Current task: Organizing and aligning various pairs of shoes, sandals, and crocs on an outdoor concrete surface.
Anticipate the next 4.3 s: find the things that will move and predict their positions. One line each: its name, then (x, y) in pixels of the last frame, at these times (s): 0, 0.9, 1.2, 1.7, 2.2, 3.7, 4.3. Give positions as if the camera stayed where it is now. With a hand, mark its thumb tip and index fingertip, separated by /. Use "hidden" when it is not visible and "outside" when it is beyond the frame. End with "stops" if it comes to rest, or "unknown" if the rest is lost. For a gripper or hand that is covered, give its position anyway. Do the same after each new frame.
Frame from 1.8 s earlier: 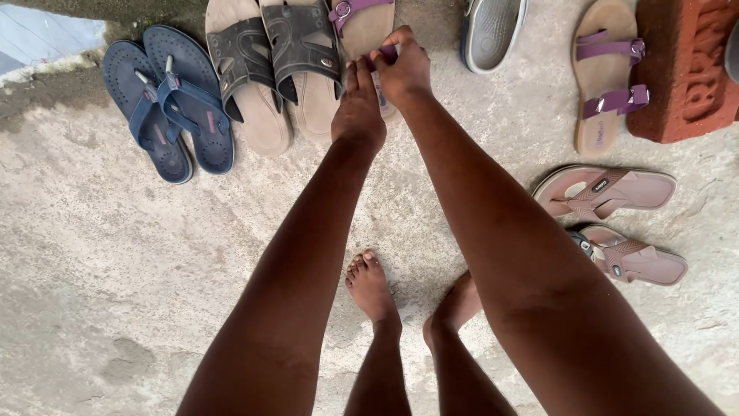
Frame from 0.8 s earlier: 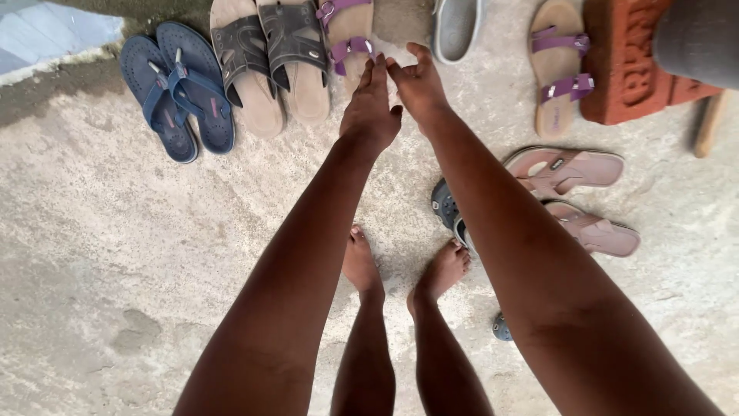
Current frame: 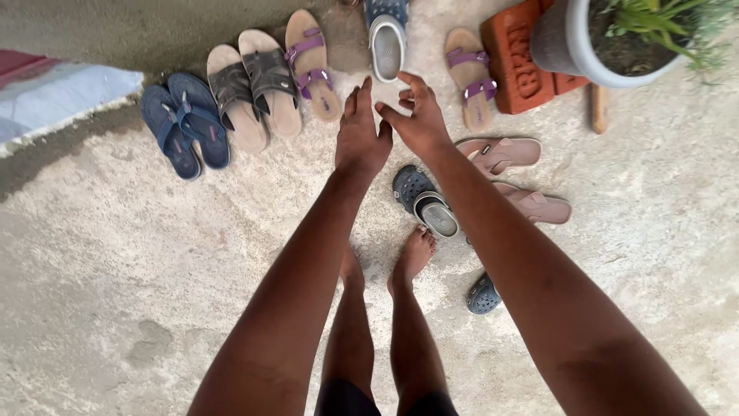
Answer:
tan sandal with purple straps: (471, 79) (471, 79) (471, 79) (471, 79) (471, 79) (447, 107) (445, 99)
left hand: (385, 124)/(366, 77) (489, 173)/(483, 103) (541, 190)/(531, 125) (557, 158)/(551, 101) (497, 124)/(494, 69) (442, 136)/(444, 115) (444, 104)/(442, 108)
right hand: (378, 109)/(402, 74) (490, 164)/(518, 120) (531, 181)/(551, 141) (548, 157)/(568, 126) (519, 117)/(547, 89) (450, 134)/(457, 111) (453, 120)/(461, 103)

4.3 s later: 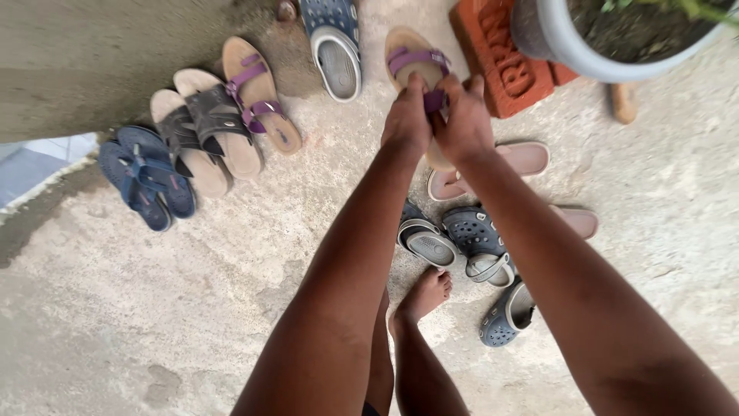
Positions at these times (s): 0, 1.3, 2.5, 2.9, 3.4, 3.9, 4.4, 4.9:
tan sandal with purple straps: (423, 83) (351, 303) (14, 242) outside outside (37, 70) (105, 38) (204, 39)
left hand: (423, 90)/(424, 95) (346, 267)/(329, 255) (202, 195)/(163, 167) (192, 184)/(162, 158) (210, 151)/(181, 118) (239, 122)/(211, 96) (266, 102)/(244, 63) (284, 91)/(273, 78)
right hand: (436, 111)/(444, 87) (415, 232)/(434, 193) (318, 220)/(332, 205) (304, 214)/(318, 195) (308, 181)/(323, 159) (314, 150)/(326, 133) (328, 133)/(336, 122) (328, 124)/(335, 116)

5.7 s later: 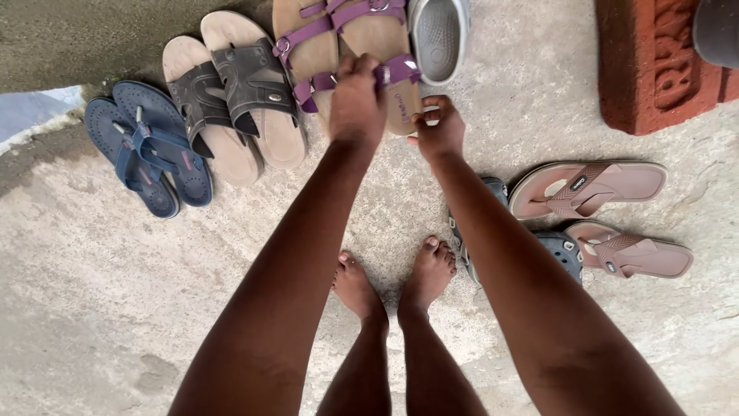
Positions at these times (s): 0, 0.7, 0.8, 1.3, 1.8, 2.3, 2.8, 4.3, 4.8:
tan sandal with purple straps: (380, 52) (382, 71) (381, 71) (397, 19) stops
left hand: (379, 86)/(376, 71) (373, 111)/(365, 77) (375, 114)/(366, 73) (406, 124)/(379, 49) (460, 153)/(453, 43) (491, 324)/(542, 208) (535, 391)/(519, 269) (653, 209)/(646, 69) (550, 164)/(536, 77)
right hand: (414, 119)/(421, 106) (413, 120)/(412, 109) (409, 119)/(412, 106) (417, 102)/(436, 86) (451, 103)/(457, 64) (478, 260)/(491, 185) (551, 280)/(571, 198) (647, 148)/(661, 115) (559, 173)/(573, 154)

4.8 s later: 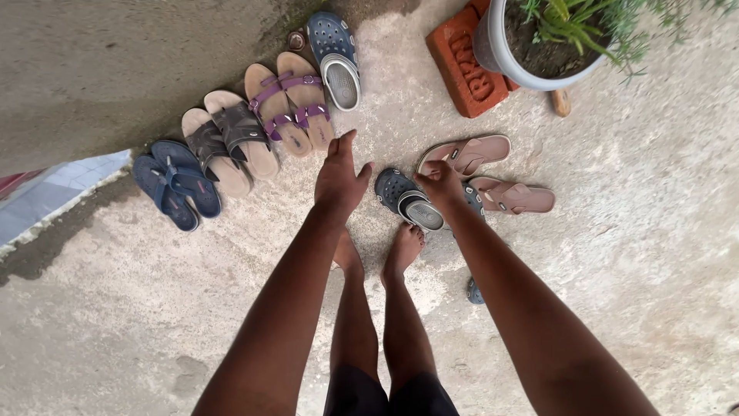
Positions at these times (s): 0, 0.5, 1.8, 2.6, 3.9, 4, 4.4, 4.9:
dark navy croc with gray strap: (408, 199) (408, 199) (378, 190) (363, 169) (337, 139) (333, 133) (330, 118) (323, 119)
left hand: (371, 166)/(352, 129) (378, 172)/(362, 140) (372, 198)/(365, 173) (366, 209)/(361, 169) (328, 169)/(323, 122) (325, 166)/(319, 120) (324, 151)/(320, 108) (316, 144)/(315, 113)
right hand: (415, 176)/(426, 165) (403, 187)/(416, 180) (385, 207)/(388, 203) (374, 186)/(377, 180) (388, 159)/(386, 153) (387, 156)/(385, 150) (380, 127)/(380, 121) (354, 95)/(368, 77)

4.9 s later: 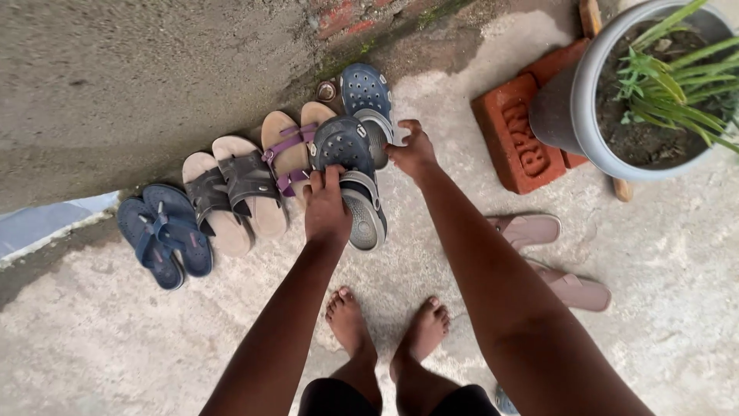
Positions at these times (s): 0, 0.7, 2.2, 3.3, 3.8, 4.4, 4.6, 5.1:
dark navy croc with gray strap: (351, 180) (353, 167) (375, 129) (375, 132) (395, 129) stops
blue croc with gray strap: (368, 111) (380, 118) (438, 111) (415, 120) (452, 115) stops
left hand: (338, 206)/(341, 171) (342, 192)/(345, 157) (369, 155)/(368, 118) (372, 168)/(362, 130) (410, 204)/(381, 153) (521, 358)/(470, 263) outside/(504, 341) outside
right hand: (385, 149)/(402, 129) (409, 138)/(407, 121) (398, 169)/(404, 153) (402, 140)/(408, 140) (422, 154)/(418, 151) (491, 245)/(469, 233) (526, 361)/(483, 305) outside

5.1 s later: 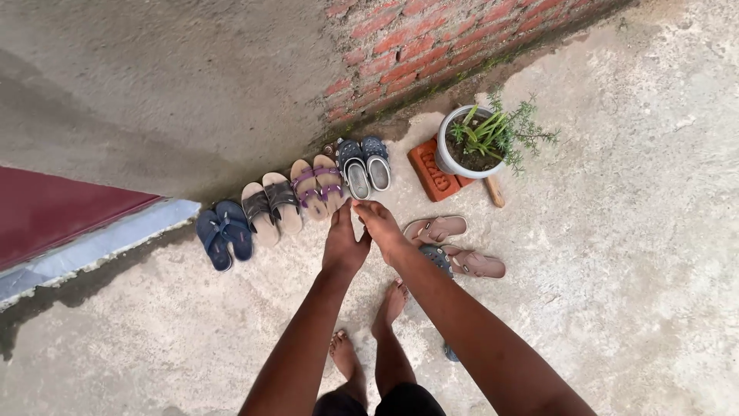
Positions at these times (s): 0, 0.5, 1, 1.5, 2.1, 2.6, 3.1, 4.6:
left hand: (367, 231)/(346, 198) (355, 269)/(338, 232) (399, 283)/(384, 253) (417, 277)/(402, 251) (424, 283)/(409, 256) (417, 286)/(399, 259) (405, 287)/(387, 261) (396, 282)/(385, 265)
right hand: (354, 204)/(352, 204) (341, 240)/(342, 235) (390, 255)/(392, 251) (428, 259)/(426, 260) (448, 258)/(450, 266) (439, 264)/(436, 269) (427, 265)/(427, 270) (395, 289)/(401, 294)

